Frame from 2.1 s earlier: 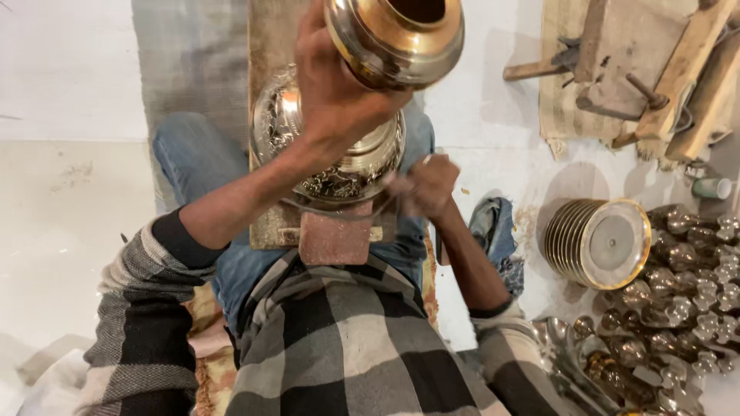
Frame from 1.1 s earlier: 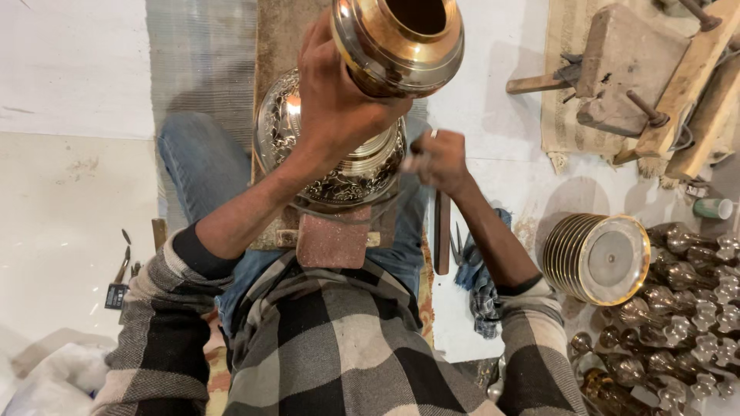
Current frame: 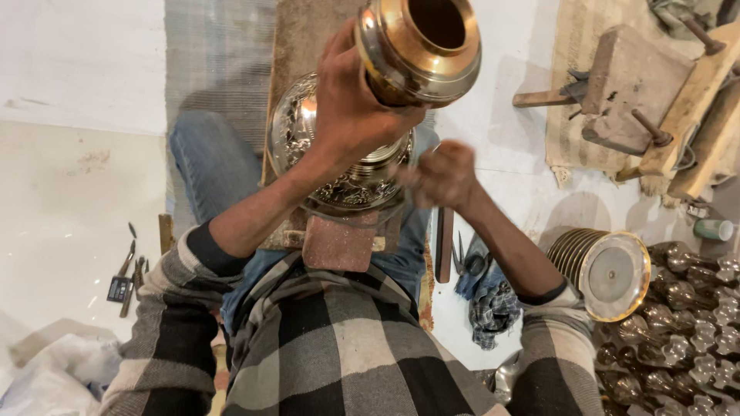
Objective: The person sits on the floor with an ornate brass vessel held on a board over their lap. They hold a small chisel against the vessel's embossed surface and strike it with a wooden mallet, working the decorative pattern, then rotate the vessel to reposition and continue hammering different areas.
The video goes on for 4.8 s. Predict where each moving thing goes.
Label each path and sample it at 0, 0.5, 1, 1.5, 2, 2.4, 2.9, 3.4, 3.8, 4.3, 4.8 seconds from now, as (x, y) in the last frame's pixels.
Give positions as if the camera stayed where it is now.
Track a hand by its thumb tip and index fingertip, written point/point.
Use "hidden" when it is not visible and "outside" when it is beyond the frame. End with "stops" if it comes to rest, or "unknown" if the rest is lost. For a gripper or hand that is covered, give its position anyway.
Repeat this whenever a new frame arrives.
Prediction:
flat metal file: hidden hidden hidden hidden hidden hidden hidden hidden (379, 209) (369, 212) (379, 188)
left hand: (441, 99)/(428, 33) (441, 113)/(460, 41) (460, 86)/(446, 5) (450, 93)/(446, 33) (453, 97)/(446, 44) (439, 131)/(471, 60) (439, 110)/(447, 51) (435, 98)/(425, 42) (449, 104)/(440, 19) (448, 95)/(441, 21) (451, 90)/(443, 31)
right hand: (361, 161)/(350, 144) (387, 159)/(348, 150) (373, 148)/(376, 139) (352, 185)/(348, 154) (364, 188)/(355, 158) (369, 187)/(342, 164) (398, 167)/(380, 155) (369, 175)/(351, 166) (370, 171)/(337, 166) (347, 212)/(345, 171) (364, 184)/(340, 153)

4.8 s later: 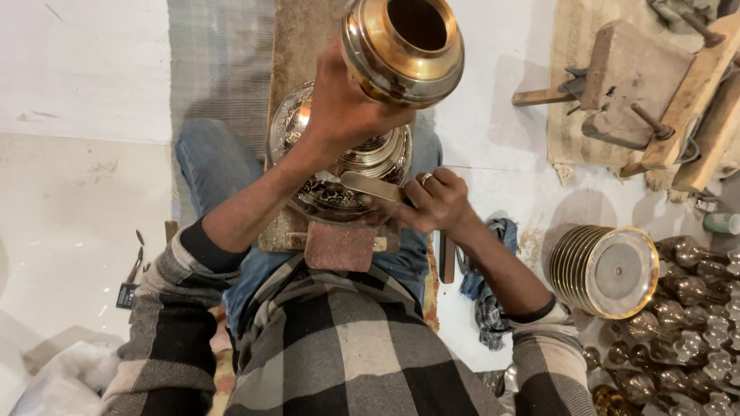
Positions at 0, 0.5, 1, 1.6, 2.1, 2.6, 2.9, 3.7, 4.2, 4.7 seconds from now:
flat metal file: (379, 188) (379, 206) (360, 217) hidden hidden hidden (396, 164) hidden hidden hidden
left hand: (447, 90)/(438, 32) (446, 94)/(434, 35) (442, 131)/(458, 41) (447, 89)/(410, 8) (441, 93)/(422, 22) (436, 103)/(432, 32) (436, 89)/(414, 29) (443, 97)/(424, 34) (431, 120)/(446, 58) (450, 90)/(437, 30)
right hand: (365, 184)/(340, 155) (365, 203)/(339, 180) (354, 209)/(347, 176) (383, 173)/(358, 151) (342, 226)/(340, 176) (364, 180)/(348, 163) (380, 168)/(354, 151) (339, 216)/(334, 168) (335, 219)/(334, 170) (382, 177)/(355, 173)

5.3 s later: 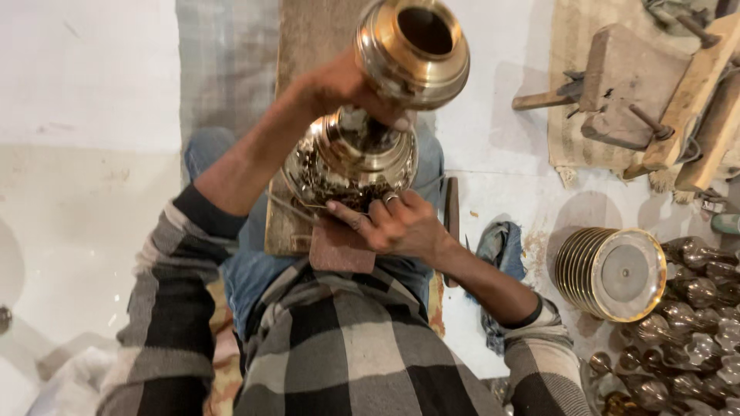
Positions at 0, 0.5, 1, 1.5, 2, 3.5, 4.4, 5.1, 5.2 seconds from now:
ornate brass vase: (372, 122) (366, 120) (355, 138) stops
flat metal file: (335, 209) (315, 206) (438, 203) (439, 201) (458, 151) (453, 226) stops
small dark chisel: hidden hidden (241, 123) (237, 136) (245, 66) (307, 180) hidden hidden hidden
wooden mallet stick: (451, 229) (451, 229) (451, 229) (451, 229) hidden (484, 217) (366, 184) (437, 186) (377, 178)
grey cord loop: (318, 220) (318, 220) (342, 225) (336, 235) (340, 140) (348, 141) stops
left hand: (421, 133)/(449, 75) (433, 104)/(404, 37) (285, 151)/(276, 132) (289, 152)/(284, 148) (287, 51)/(282, 32) (329, 187)/(327, 166) (308, 199)/(321, 184) (309, 192)/(325, 188) (309, 195)/(321, 194)
right hand: (337, 236)/(338, 182) (333, 197)/(318, 164) (438, 208)/(431, 207) (435, 166)/(420, 172) (480, 73)/(462, 76) (435, 240)/(444, 224) (446, 209)/(442, 185) (470, 192)/(481, 183) (469, 194)/(482, 186)

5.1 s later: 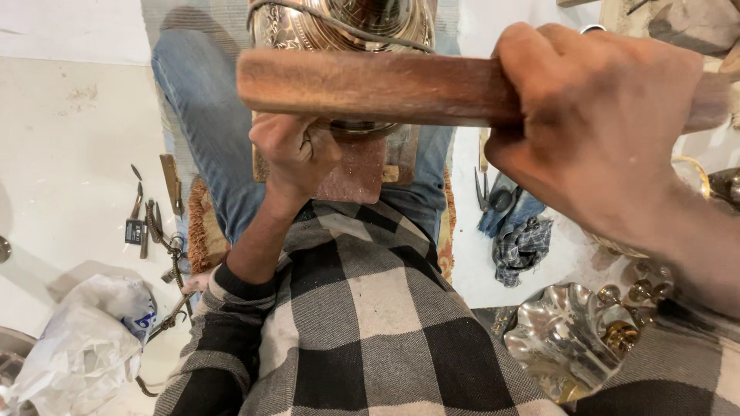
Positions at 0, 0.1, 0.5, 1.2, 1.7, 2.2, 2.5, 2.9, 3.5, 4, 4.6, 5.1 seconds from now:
small dark chisel: hidden hidden hidden hidden hidden hidden hidden (387, 85) (374, 91) (375, 90) (384, 106) (389, 116)
wooden mallet stick: (462, 90) (383, 79) (402, 82) (458, 90) (454, 103) (478, 93) (475, 109) (586, 59) (497, 76) (538, 59) (470, 129) (603, 130)
left hand: (306, 113)/(325, 107) (306, 116)/(320, 115) (316, 115)/(331, 102) (324, 121)/(334, 103) (323, 114)/(334, 107) (325, 106)/(351, 85) (349, 102)/(361, 81) (338, 93)/(382, 65) (335, 102)/(369, 66) (339, 109)/(360, 70) (338, 98)/(387, 87) (363, 110)/(387, 94)
right hand: (500, 106)/(517, 93) (498, 109)/(518, 97) (506, 115)/(524, 94) (524, 121)/(539, 107) (521, 119)/(539, 118) (532, 136)/(550, 126) (534, 140)/(544, 131) (508, 123)/(523, 142) (525, 125)/(541, 108) (522, 113)/(533, 99) (433, 170)/(442, 173) (488, 158)/(505, 152)

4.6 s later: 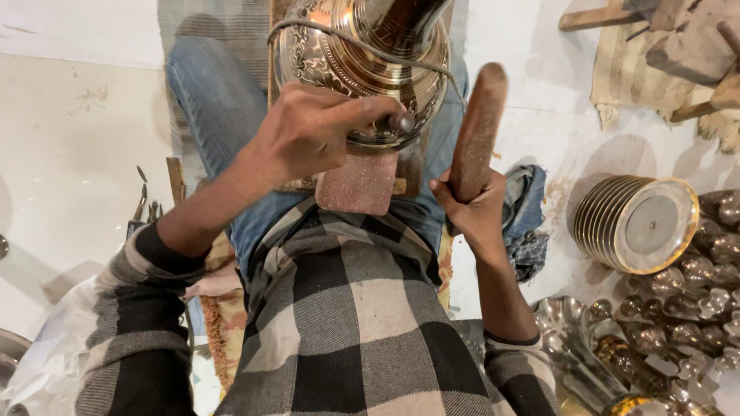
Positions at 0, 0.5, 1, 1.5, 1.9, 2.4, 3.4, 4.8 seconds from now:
small dark chisel: (393, 119) (398, 129) (394, 128) (406, 137) (409, 142) (413, 148) (416, 135) (424, 143)
wooden mallet stick: (475, 144) (610, 153) (488, 154) (534, 192) (511, 185) (523, 190) (591, 184) (473, 159)
left hand: (348, 109)/(397, 101) (372, 122)/(398, 108) (372, 124)/(402, 114) (375, 128)/(406, 117) (375, 128)/(407, 119) (387, 135)/(413, 124) (391, 146)/(417, 117) (398, 142)/(445, 127)
right hand: (435, 182)/(445, 186) (492, 174)/(509, 169) (509, 187)/(524, 185) (503, 186)/(515, 181) (499, 185)/(507, 182) (490, 187)/(502, 184) (503, 179)/(519, 180) (450, 190)/(461, 191)

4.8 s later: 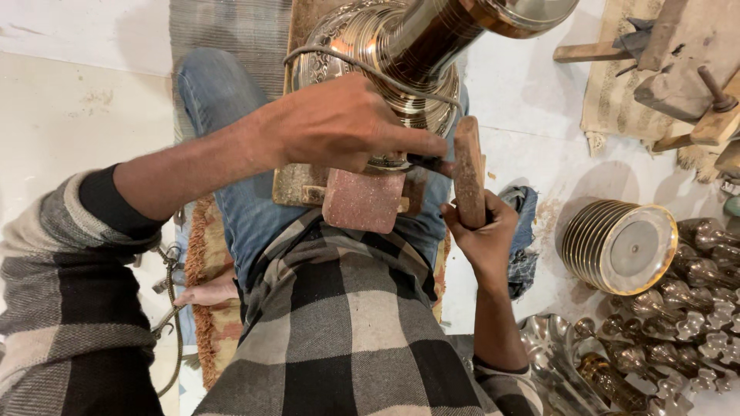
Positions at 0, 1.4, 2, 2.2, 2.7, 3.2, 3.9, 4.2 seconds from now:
small dark chisel: (425, 163) (427, 177) (424, 182) (422, 184) (428, 166) (428, 168) (424, 140) (384, 152)
wooden mallet stick: (469, 179) (536, 238) (515, 242) (513, 245) (486, 211) (486, 221) (459, 195) (455, 185)
left hand: (401, 161)/(447, 150) (390, 150)/(440, 158) (390, 159)/(438, 164) (388, 164)/(435, 167) (392, 172)/(442, 162) (375, 146)/(436, 152) (373, 138)/(421, 124) (347, 144)/(376, 128)
right hand: (447, 207)/(457, 209) (479, 212)/(491, 214) (468, 208)/(476, 212) (464, 210)/(472, 216) (462, 215)/(468, 223) (471, 210)/(483, 213) (429, 214)/(440, 218) (433, 212)/(449, 204)

